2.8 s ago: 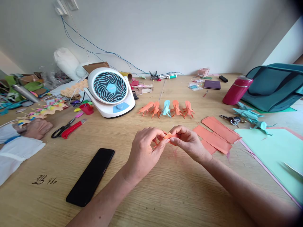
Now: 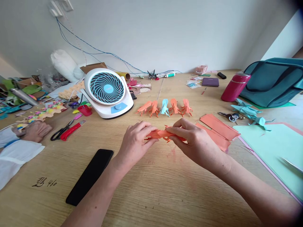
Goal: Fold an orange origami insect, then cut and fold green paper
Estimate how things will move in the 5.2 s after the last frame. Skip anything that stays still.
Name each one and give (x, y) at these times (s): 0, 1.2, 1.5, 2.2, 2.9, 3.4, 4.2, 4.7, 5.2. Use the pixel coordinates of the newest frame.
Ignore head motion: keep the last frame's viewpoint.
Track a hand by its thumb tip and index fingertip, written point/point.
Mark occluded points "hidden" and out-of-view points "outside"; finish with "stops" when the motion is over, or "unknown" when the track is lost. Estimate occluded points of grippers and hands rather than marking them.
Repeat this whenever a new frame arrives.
left hand: (155, 137)/(158, 131) (155, 135)/(157, 130) (157, 135)/(158, 131) (158, 138)/(158, 133) (158, 139)/(161, 135) (157, 139)/(163, 135) (157, 139)/(163, 136) (157, 137)/(159, 132) (158, 137)/(162, 131)
right hand: (172, 135)/(165, 134) (179, 134)/(173, 133) (180, 135)/(175, 137) (178, 138)/(170, 139) (171, 137)/(164, 136) (170, 139)/(164, 138) (173, 139)/(166, 139) (171, 140)/(168, 127) (172, 136)/(169, 117)

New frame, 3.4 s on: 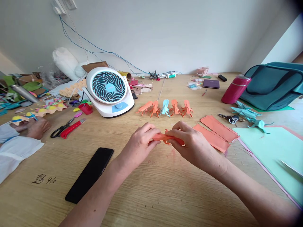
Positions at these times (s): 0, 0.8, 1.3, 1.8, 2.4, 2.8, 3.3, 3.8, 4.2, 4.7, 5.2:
orange origami insect: (164, 137) (166, 137) (168, 134) (169, 132) (171, 130) (171, 133) (171, 132) (168, 130) (166, 133) stops
left hand: (158, 138)/(164, 135) (158, 139)/(164, 136) (158, 137)/(161, 131) (159, 136)/(163, 131) (159, 135)/(164, 129) (161, 137)/(164, 131) (159, 138)/(166, 129) (156, 135)/(164, 126) (160, 136)/(165, 129) stops
right hand: (171, 138)/(165, 137) (174, 139)/(167, 139) (172, 140)/(169, 127) (173, 135)/(171, 117) (170, 138)/(168, 123) (169, 139)/(167, 124) (169, 138)/(167, 123) (176, 126)/(172, 122) (168, 131)/(170, 130) (168, 140)/(163, 129) (169, 140)/(166, 131)

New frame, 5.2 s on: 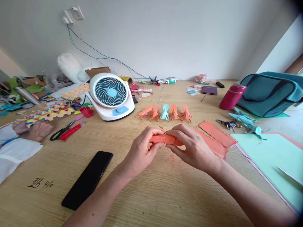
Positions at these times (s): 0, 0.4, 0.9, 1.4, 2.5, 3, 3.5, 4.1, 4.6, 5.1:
orange origami insect: (165, 139) (164, 140) (165, 141) (163, 143) (146, 131) (145, 130) (146, 129) (145, 125) (145, 121) (144, 122)
left hand: (161, 142)/(163, 135) (162, 144)/(164, 137) (160, 144)/(163, 138) (160, 148)/(161, 144) (146, 136)/(143, 130) (136, 129)/(137, 129) (146, 133)/(141, 131) (144, 131)/(141, 127) (144, 121)/(140, 117) (138, 127)/(139, 124)
right hand: (168, 144)/(165, 136) (168, 144)/(166, 138) (167, 144)/(166, 140) (166, 146)/(163, 141) (172, 137)/(171, 126) (173, 139)/(171, 130) (173, 141)/(170, 136) (175, 140)/(171, 136) stops

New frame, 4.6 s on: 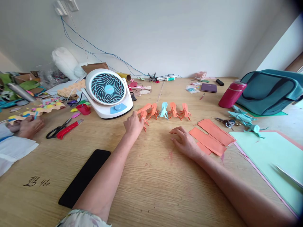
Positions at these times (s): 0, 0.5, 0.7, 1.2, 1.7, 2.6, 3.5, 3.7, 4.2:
left hand: (142, 118)/(138, 115) (137, 124)/(137, 121) (138, 127)/(138, 123) (134, 129)/(134, 126) (134, 125)/(133, 123) (132, 126)/(131, 125) (144, 123)/(141, 119) (145, 121)/(141, 118) (138, 121)/(138, 118)

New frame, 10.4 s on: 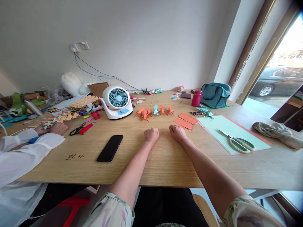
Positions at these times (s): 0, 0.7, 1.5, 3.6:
bunch of orange paper strips: (186, 121) (186, 121) (187, 116) (189, 116)
left hand: (159, 133)/(156, 130) (156, 131)/(154, 129) (161, 134)/(160, 131) (160, 137)/(158, 137)

